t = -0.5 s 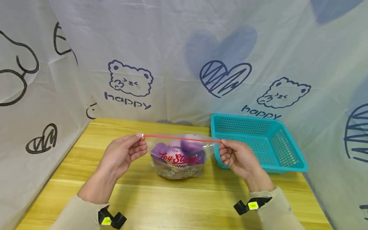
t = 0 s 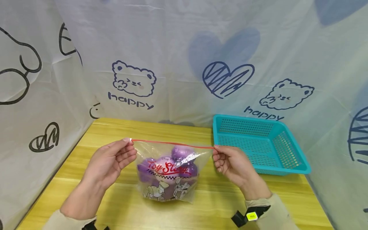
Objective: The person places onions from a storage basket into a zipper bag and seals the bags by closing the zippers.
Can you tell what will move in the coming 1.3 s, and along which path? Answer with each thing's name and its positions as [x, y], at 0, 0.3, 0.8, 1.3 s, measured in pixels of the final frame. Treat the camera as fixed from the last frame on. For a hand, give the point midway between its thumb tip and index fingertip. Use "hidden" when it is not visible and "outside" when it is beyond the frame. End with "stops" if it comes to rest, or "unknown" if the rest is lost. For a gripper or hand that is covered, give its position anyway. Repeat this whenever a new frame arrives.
clear zipper bag with purple onions: [168, 171] [169, 166] [169, 157] [170, 159]
left hand: [133, 140] [138, 132] [173, 145] [184, 157]
right hand: [211, 147] [205, 137] [195, 133] [198, 138]

